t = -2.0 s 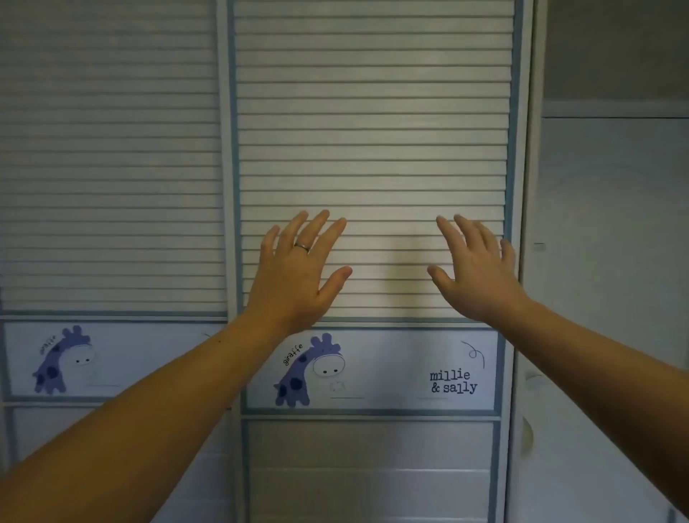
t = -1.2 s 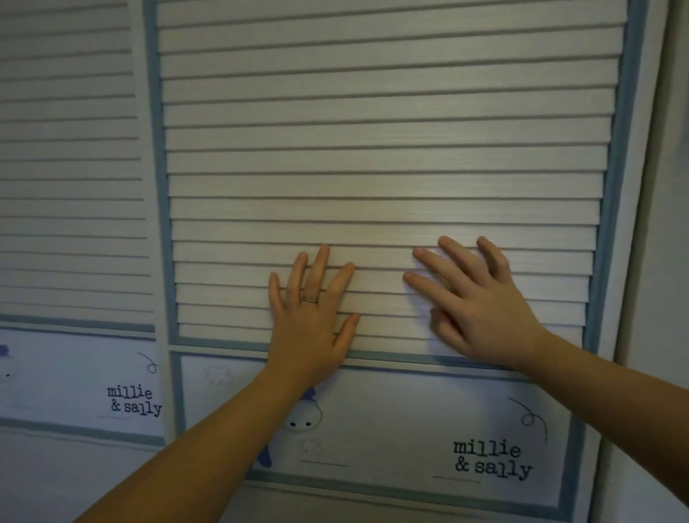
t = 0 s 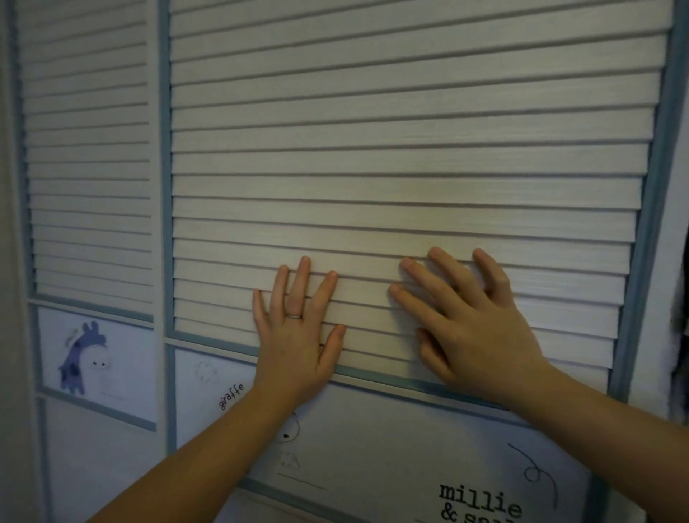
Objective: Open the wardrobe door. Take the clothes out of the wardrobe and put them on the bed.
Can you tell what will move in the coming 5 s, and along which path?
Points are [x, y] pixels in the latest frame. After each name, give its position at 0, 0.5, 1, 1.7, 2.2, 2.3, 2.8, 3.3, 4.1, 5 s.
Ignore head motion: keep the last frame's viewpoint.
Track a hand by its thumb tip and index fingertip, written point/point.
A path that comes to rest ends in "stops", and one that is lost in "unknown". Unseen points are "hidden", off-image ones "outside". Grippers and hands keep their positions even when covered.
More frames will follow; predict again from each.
white louvered sliding wardrobe door: [371, 264] [297, 257] [236, 250] [162, 244] [141, 243] [140, 245] [125, 226] [125, 226] [125, 226] hidden
off-white trousers on a wire hanger: hidden hidden hidden hidden hidden hidden hidden [460, 327] [471, 263] [465, 250]
left hand: [339, 322]/[328, 272] [269, 314]/[247, 270] [218, 321]/[178, 291] [148, 307]/[111, 282] [124, 303]/[86, 278] [124, 304]/[86, 279] [126, 264]/[99, 234] [392, 217]/[377, 166] [494, 175]/[482, 162] [496, 168]/[489, 162]
right hand: [420, 325]/[403, 280] [329, 318]/[317, 276] [254, 314]/[244, 270] [173, 304]/[166, 258] [143, 297]/[135, 252] [143, 299]/[135, 253] [176, 278]/[158, 235] [443, 204]/[427, 159] [532, 129]/[536, 117] [509, 92]/[512, 90]

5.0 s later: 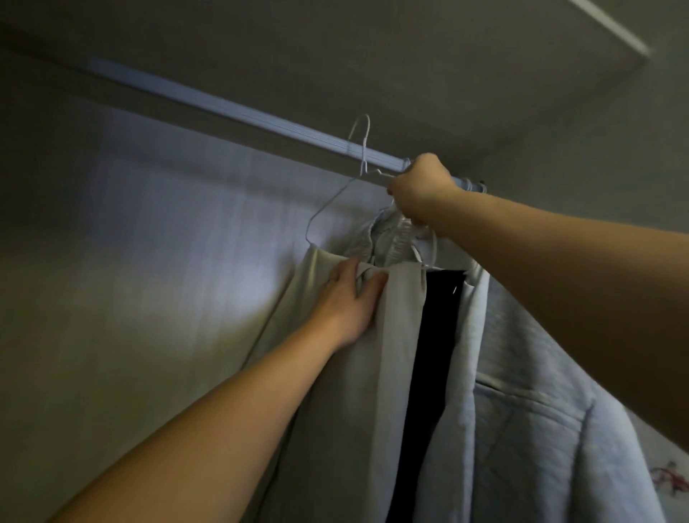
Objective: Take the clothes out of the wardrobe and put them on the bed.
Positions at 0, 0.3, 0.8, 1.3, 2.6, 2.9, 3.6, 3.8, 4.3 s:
off-white trousers on a wire hanger: [339, 383] [365, 374] outside hidden hidden hidden hidden hidden hidden
left hand: [384, 268]/[362, 257] [416, 246]/[391, 216] outside/[676, 157] unknown
right hand: [398, 181]/[398, 180] [472, 165]/[464, 182] outside unknown

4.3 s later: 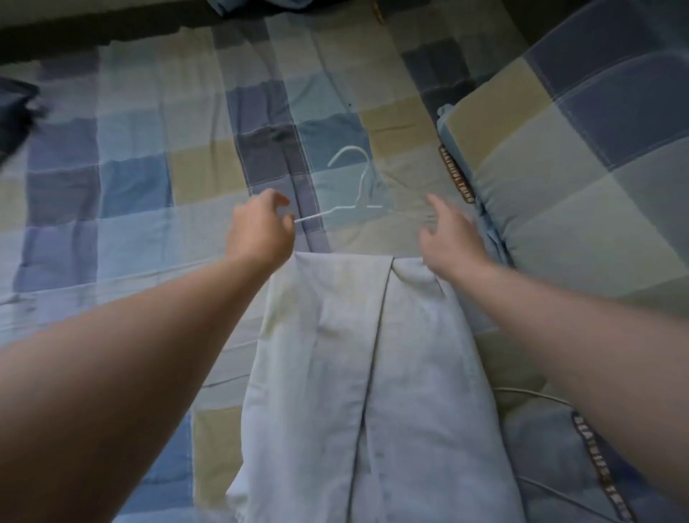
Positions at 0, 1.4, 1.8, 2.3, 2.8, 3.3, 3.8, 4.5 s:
off-white trousers on a wire hanger: [371, 383] outside stops

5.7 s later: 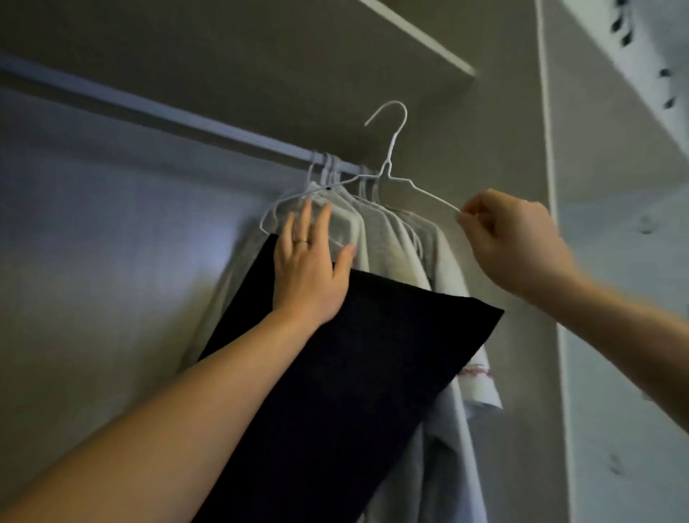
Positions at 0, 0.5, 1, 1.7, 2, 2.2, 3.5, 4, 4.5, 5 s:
black garment on a wire hanger: [344, 377] outside hidden hidden hidden hidden hidden hidden hidden hidden
left hand: [350, 242]/[325, 202] [655, 244]/[624, 261] unknown
right hand: [466, 211]/[463, 218] outside unknown

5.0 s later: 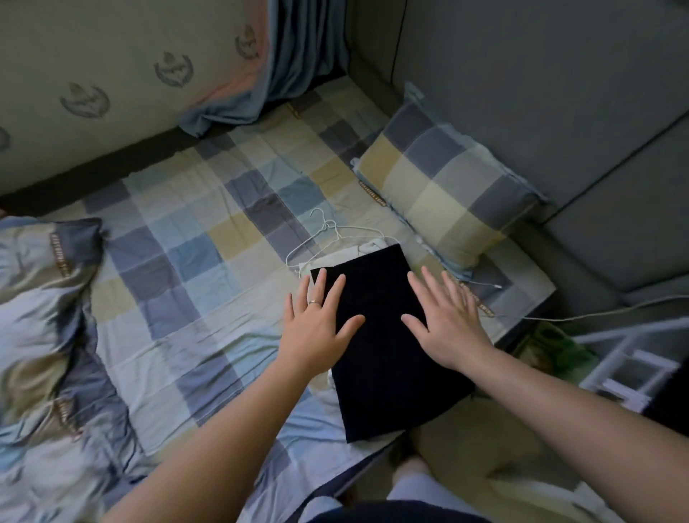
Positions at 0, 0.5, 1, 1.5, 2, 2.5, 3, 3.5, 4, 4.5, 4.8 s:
left hand: [360, 311]/[341, 271] [618, 393]/[614, 306] unknown
right hand: [404, 311]/[413, 269] outside unknown

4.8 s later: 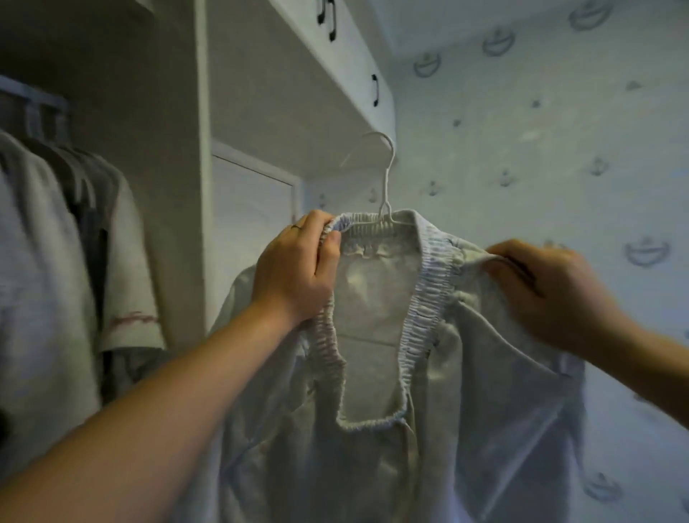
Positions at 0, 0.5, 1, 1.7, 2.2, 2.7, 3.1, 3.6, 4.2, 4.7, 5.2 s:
light grey drawstring shorts on a wire hanger: [393, 388] outside hidden hidden hidden hidden hidden hidden hidden hidden hidden
left hand: [333, 231]/[333, 233] outside unknown
right hand: [488, 262]/[479, 264] outside unknown

